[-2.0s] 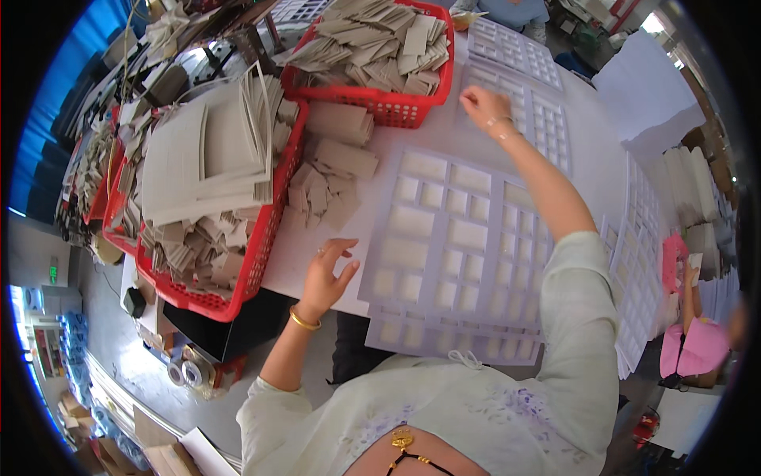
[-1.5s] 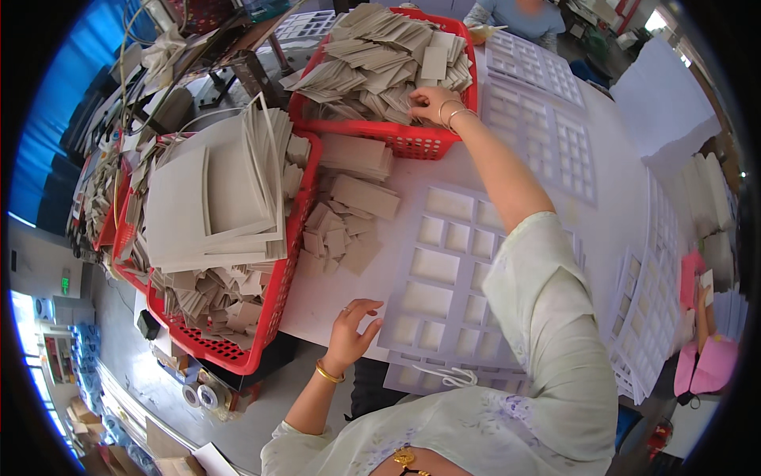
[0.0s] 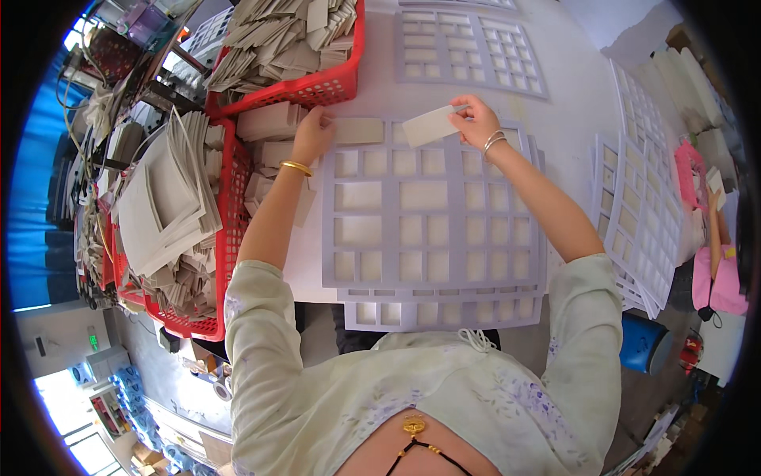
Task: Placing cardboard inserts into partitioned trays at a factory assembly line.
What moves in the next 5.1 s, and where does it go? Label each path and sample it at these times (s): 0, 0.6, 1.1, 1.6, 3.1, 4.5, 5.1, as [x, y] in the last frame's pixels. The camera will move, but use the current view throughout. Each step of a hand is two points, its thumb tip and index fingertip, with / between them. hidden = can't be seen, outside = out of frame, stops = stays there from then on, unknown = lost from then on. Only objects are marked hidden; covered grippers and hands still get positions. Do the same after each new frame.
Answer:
long grey cardboard strip: [430, 125] [417, 130] [414, 129] [410, 132] [417, 132] stops
small grey cardboard square: hidden hidden hidden hidden hidden [304, 181] [350, 159]
small grey cardboard square: hidden hidden hidden hidden hidden [392, 145] [378, 157]
left hand: [333, 123]/[331, 114] [341, 129]/[341, 122] [348, 138]/[357, 130] [358, 166]/[362, 155] [203, 274]/[201, 273] [294, 183]/[291, 170] [347, 151]/[349, 146]
right hand: [451, 116]/[452, 105] [433, 125]/[439, 117] [435, 135]/[429, 132] [437, 141]/[424, 130] [221, 262]/[219, 259] [406, 139]/[403, 128] [385, 149]/[380, 145]

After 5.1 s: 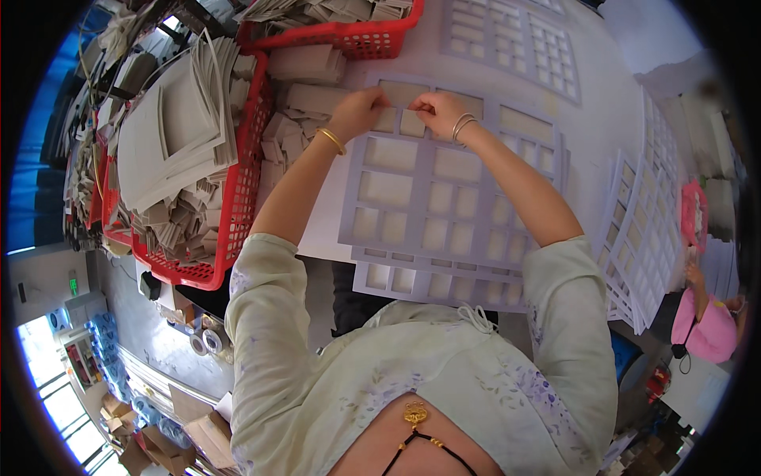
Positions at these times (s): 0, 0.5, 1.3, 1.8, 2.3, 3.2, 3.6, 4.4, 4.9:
small grey cardboard square: hidden hidden hidden [173, 218] [382, 135] [440, 130] stops
small grey cardboard square: hidden hidden hidden [319, 144] [475, 128] [468, 136] [470, 134] [472, 133] hidden
left hand: [379, 109]/[382, 105] [354, 171]/[360, 163] [212, 222]/[208, 222] [175, 225]/[169, 224] [365, 135]/[360, 117] [432, 128]/[439, 124] [428, 142]/[437, 138] [273, 229]/[275, 221] [176, 282]/[174, 277]
right hand: [419, 116]/[414, 110] [431, 127]/[425, 126] [221, 226]/[223, 217] [340, 137]/[342, 119] [488, 123]/[486, 109] [470, 137]/[464, 127] [479, 153]/[468, 144] [487, 144]/[476, 140] [420, 129]/[416, 125]

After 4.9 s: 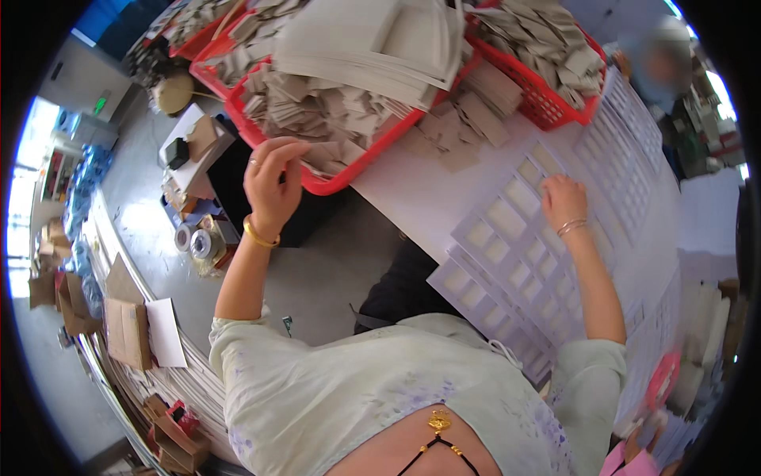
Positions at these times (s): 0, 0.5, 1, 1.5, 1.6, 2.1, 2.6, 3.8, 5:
bunch of grey cardboard rectangles: hidden hidden hidden [328, 18] [328, 18] hidden hidden outside [339, 132]
left hand: [295, 154]/[306, 146] [239, 114]/[243, 104] [257, 39]/[248, 28] [331, 31]/[310, 21] [334, 31]/[310, 20] [295, 46]/[302, 25] [297, 38]/[300, 22] [258, 7]/[250, 1] [332, 161]/[324, 141]
right hand: [547, 198]/[546, 193] [422, 231]/[421, 205] [433, 246]/[426, 212] [432, 252]/[416, 220] [432, 253]/[417, 223] [419, 250]/[411, 222] [412, 250]/[403, 223] [410, 241]/[399, 217] [415, 238]/[412, 208]

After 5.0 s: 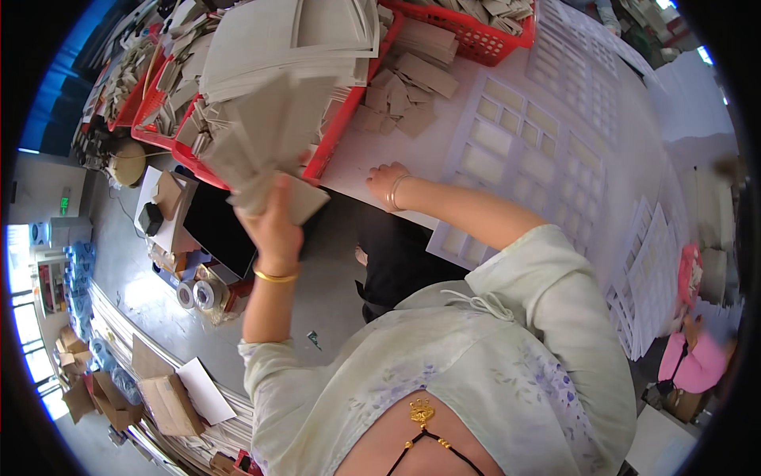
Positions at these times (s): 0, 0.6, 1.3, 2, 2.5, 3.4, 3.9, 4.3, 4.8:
bunch of grey cardboard rectangles: [271, 143] [395, 146] [390, 138] stops
left hand: [278, 172]/[264, 156] [382, 164]/[403, 143] [375, 187]/[386, 158] [360, 231]/[373, 196] [372, 242]/[394, 207] [130, 109]/[123, 100] [195, 40]/[187, 30] [199, 32]/[197, 26] [209, 34]/[210, 34]
right hand: [396, 215]/[382, 187] [440, 221]/[435, 197] [408, 250]/[407, 233] [358, 265]/[368, 250] [391, 271]/[400, 260] [380, 242]/[376, 220] [357, 235]/[369, 213] [363, 278]/[384, 262] [357, 268]/[376, 255]

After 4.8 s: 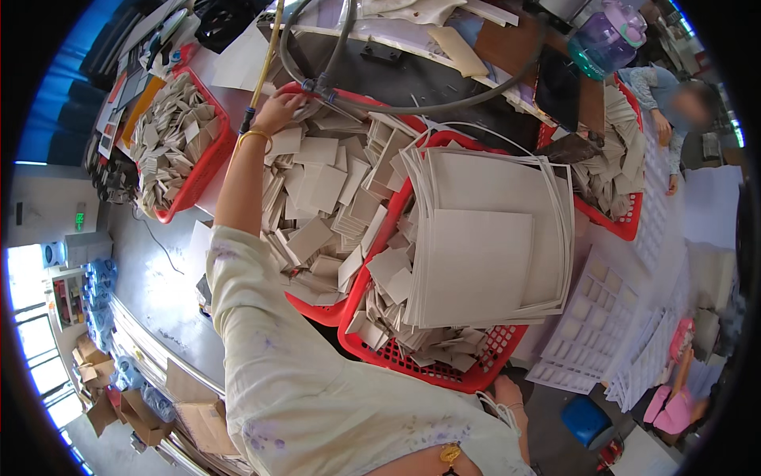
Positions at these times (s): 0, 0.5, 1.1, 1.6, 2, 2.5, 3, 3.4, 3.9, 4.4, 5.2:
fanned bunch of grey cardboard cards: hidden [301, 126] [301, 126] [300, 121] [302, 117] [296, 130] [276, 228] [403, 336] [540, 356] [543, 278] [555, 302]
left hand: [301, 99]/[298, 92] [304, 172]/[301, 109] [302, 153]/[301, 111] [292, 138]/[302, 112] [296, 135]/[295, 107] [294, 145]/[290, 113] [279, 238]/[250, 211] [387, 350]/[377, 315] [530, 352]/[529, 334] [537, 271]/[525, 251] [539, 361]/[549, 341]
right hand: [482, 393]/[492, 381] [481, 387]/[486, 375] [477, 387]/[483, 378] [475, 387]/[481, 377] [472, 391]/[480, 379] [475, 389]/[483, 377] [508, 372]/[515, 359] [502, 385]/[526, 316] [536, 346]/[526, 333] [543, 277]/[523, 279] [534, 292]/[524, 291]

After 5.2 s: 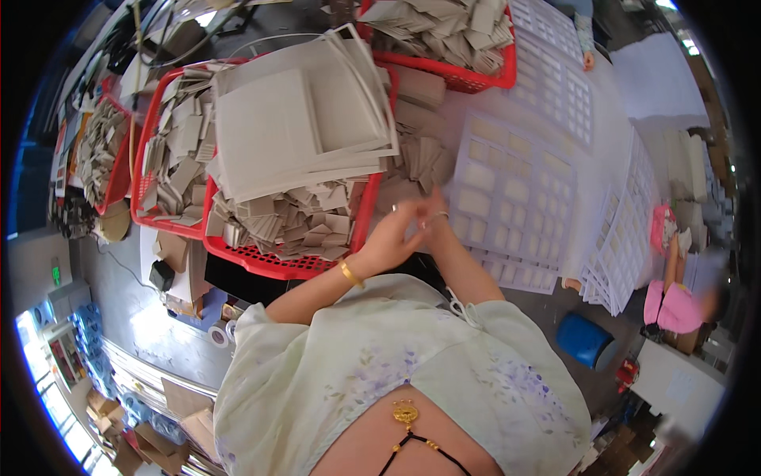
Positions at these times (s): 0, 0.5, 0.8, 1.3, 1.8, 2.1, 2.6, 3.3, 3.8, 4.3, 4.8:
thick stack of grey cardboard cards: hidden hidden hidden hidden [234, 91] [234, 91] [250, 86] [254, 77] [212, 86] [174, 193] [404, 255]
left hand: [425, 232]/[424, 204] [194, 167]/[188, 161] [210, 90]/[201, 76] [217, 75]/[214, 69] [237, 114]/[231, 103] [242, 101]/[234, 90] [261, 91]/[231, 88] [264, 81]/[240, 73] [216, 88]/[208, 89] [167, 196]/[169, 172] [403, 261]/[395, 231]
right hand: [433, 183]/[427, 188] [440, 194]/[446, 190] [461, 223]/[466, 218] [449, 255]/[450, 250] [427, 231]/[428, 224] [431, 240]/[430, 233] [430, 248]/[430, 243] [419, 250]/[418, 245] [423, 247]/[421, 242] [386, 234]/[391, 216] [439, 246]/[438, 226]

